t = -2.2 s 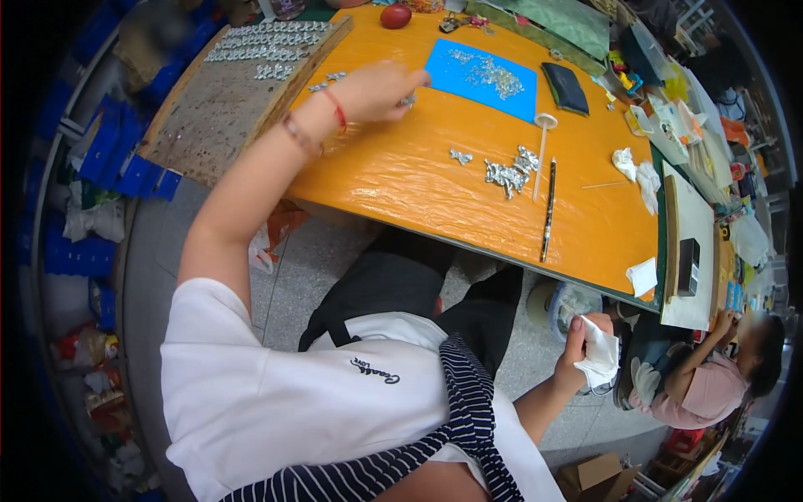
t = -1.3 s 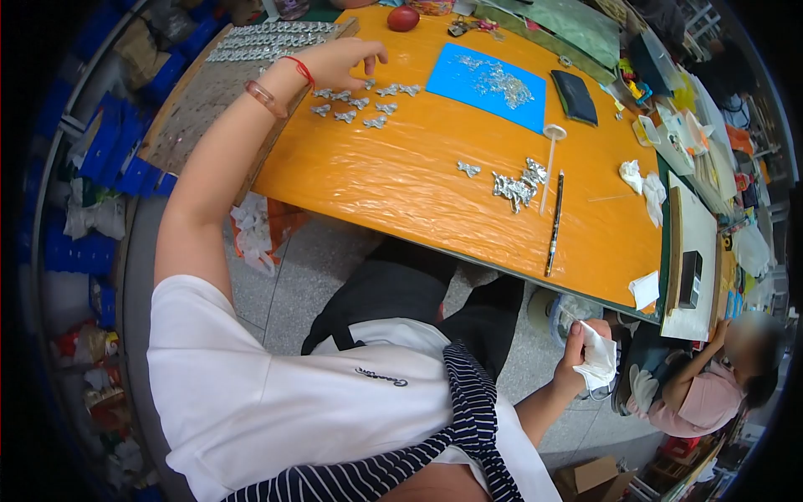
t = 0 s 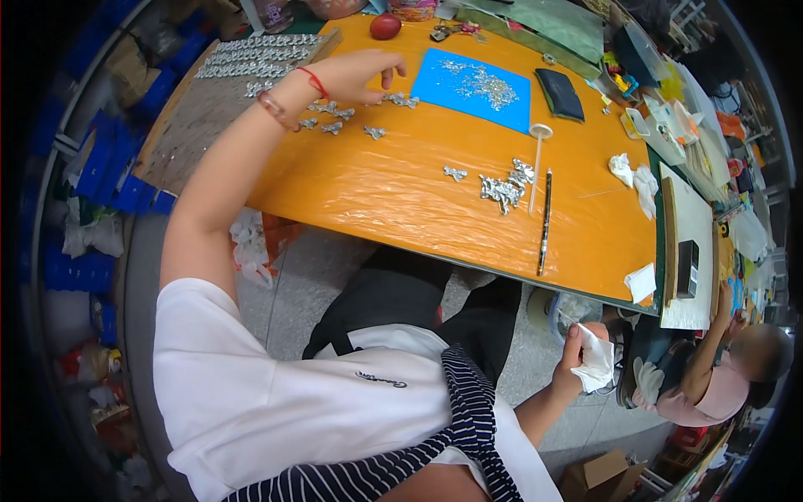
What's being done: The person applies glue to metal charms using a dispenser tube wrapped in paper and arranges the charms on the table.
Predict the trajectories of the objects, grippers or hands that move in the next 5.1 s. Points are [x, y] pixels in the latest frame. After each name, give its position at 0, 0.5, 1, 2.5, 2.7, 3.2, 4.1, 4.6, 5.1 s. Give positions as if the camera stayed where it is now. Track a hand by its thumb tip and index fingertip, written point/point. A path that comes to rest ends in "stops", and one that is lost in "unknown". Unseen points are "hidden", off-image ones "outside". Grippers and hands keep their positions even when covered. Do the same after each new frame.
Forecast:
glue tube wrapped in white paper: [595, 359] [589, 357] [587, 354] [586, 356] [588, 360] [580, 352] [582, 357] [561, 260] [519, 188]
silver bow charm: [374, 132] [366, 122] [362, 118] hidden hidden hidden hidden hidden hidden
silver bow charm: [333, 127] [332, 127] [331, 128] [406, 143] [405, 160] [357, 193] hidden hidden hidden
left hand: [378, 98]/[404, 76] [356, 125]/[379, 105] [324, 135]/[345, 106] [397, 143]/[419, 126] [395, 156]/[414, 142] [346, 189]/[361, 168] [291, 112]/[302, 89] [263, 79]/[276, 50] [140, 166]/[189, 131]
right hand: [571, 326]/[577, 331] [564, 325]/[570, 330] [561, 322]/[567, 326] [562, 326]/[568, 330] [564, 330]/[570, 334] [554, 322]/[560, 326] [555, 325]/[562, 330] [522, 240]/[528, 247] [492, 177]/[490, 169]

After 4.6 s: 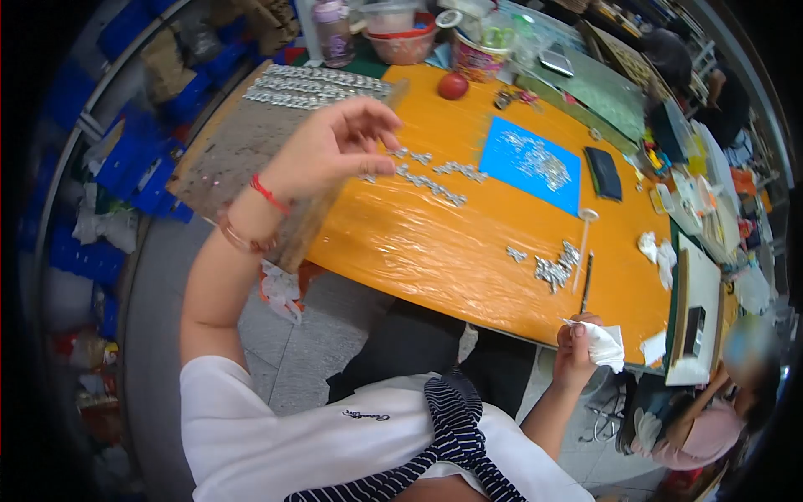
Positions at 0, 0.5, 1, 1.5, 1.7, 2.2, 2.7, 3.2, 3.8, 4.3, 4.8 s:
glue tube wrapped in white paper: [604, 344] [584, 288] [655, 415] [638, 458] [640, 446] [627, 459] [618, 463] [620, 460] [623, 457] stops
folded white tissue: [654, 348] [654, 348] [654, 348] [654, 348] [654, 352] [656, 352] [659, 343] [662, 336] [678, 331] [656, 319] [651, 319]
left hand: [384, 160]/[393, 123] [238, 241]/[309, 213] [602, 321]/[601, 307] [651, 347]/[655, 336] [651, 344]/[652, 339] [661, 335]/[665, 324] [655, 357]/[657, 351] [668, 333]/[665, 329] [678, 333]/[676, 332] [657, 341]/[655, 338] [650, 360]/[651, 355]
right hand: [576, 326]/[578, 331] [564, 277]/[561, 266] [646, 401]/[643, 399] [638, 447]/[637, 444] [639, 436]/[639, 434] [627, 447]/[626, 445] [618, 452]/[618, 450] [621, 449]/[620, 447] [623, 445]/[622, 444] [623, 441]/[622, 441] [624, 440]/[623, 437]

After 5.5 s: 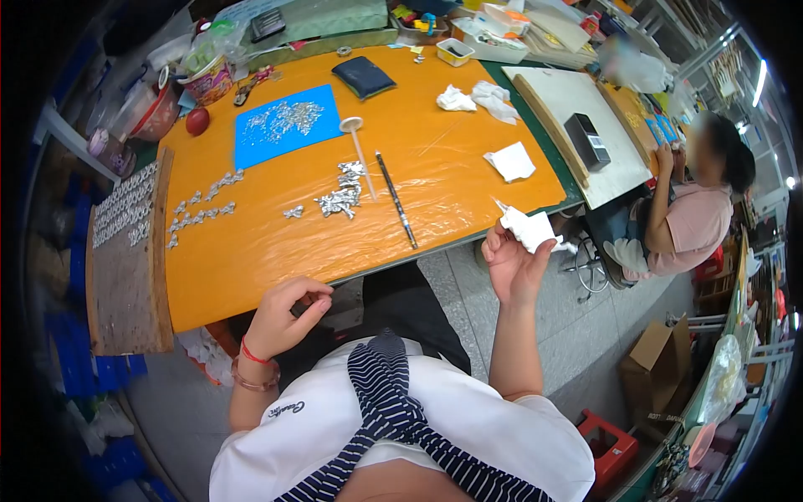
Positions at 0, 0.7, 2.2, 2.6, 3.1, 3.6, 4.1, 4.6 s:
glue tube wrapped in white paper: [528, 228] [509, 224] [443, 193] [429, 197] [427, 192] [424, 168] [407, 194] [404, 198]
silver bow charm: [294, 212] [294, 212] [308, 274] [300, 283] [311, 288] [269, 249] [270, 242] [265, 243]
left hand: [327, 302]/[327, 293] [365, 261]/[364, 254] [303, 282]/[313, 265] [302, 286]/[308, 279] [293, 291]/[300, 288] [259, 260]/[257, 256] [250, 249]/[255, 237] [249, 248]/[252, 238]
right hand: [554, 234]/[513, 210] [511, 221]/[486, 206] [440, 185]/[420, 179] [425, 193]/[405, 190] [422, 188]/[401, 185] [406, 171]/[384, 162] [392, 192]/[376, 176] [382, 202]/[373, 187]

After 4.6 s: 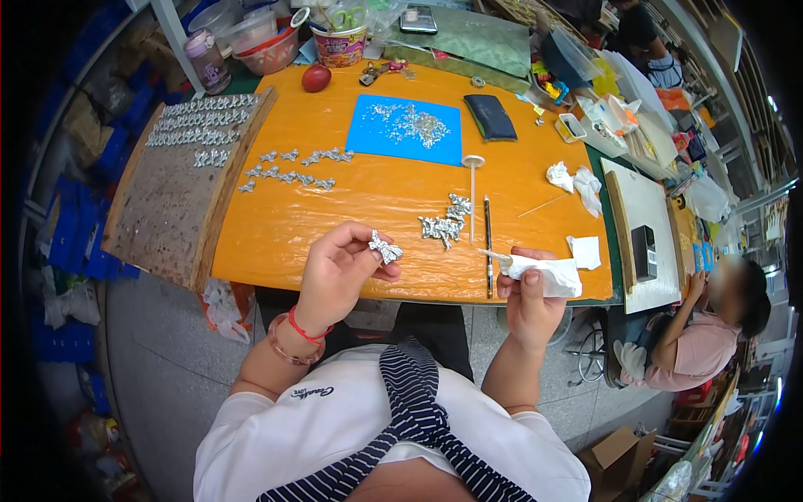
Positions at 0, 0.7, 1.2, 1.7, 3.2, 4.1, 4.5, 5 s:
glue tube wrapped in white paper: [545, 275] [545, 276] [534, 322] [507, 347] [493, 354] [495, 357] [498, 366] [496, 370]
silver bow charm: [384, 248] [396, 252] [416, 259] [426, 286] [426, 293] [429, 297] stops
left hand: [378, 252]/[384, 243] [388, 256]/[389, 244] [410, 267]/[413, 253] [415, 293]/[415, 279] [418, 295]/[421, 291] [418, 298]/[419, 294] stops
right hand: [529, 272]/[519, 251] [525, 267]/[522, 250] [493, 311]/[512, 288] [454, 331]/[488, 306] [446, 323]/[473, 321] [450, 326]/[472, 326] [452, 333]/[469, 332] [451, 334]/[466, 335]

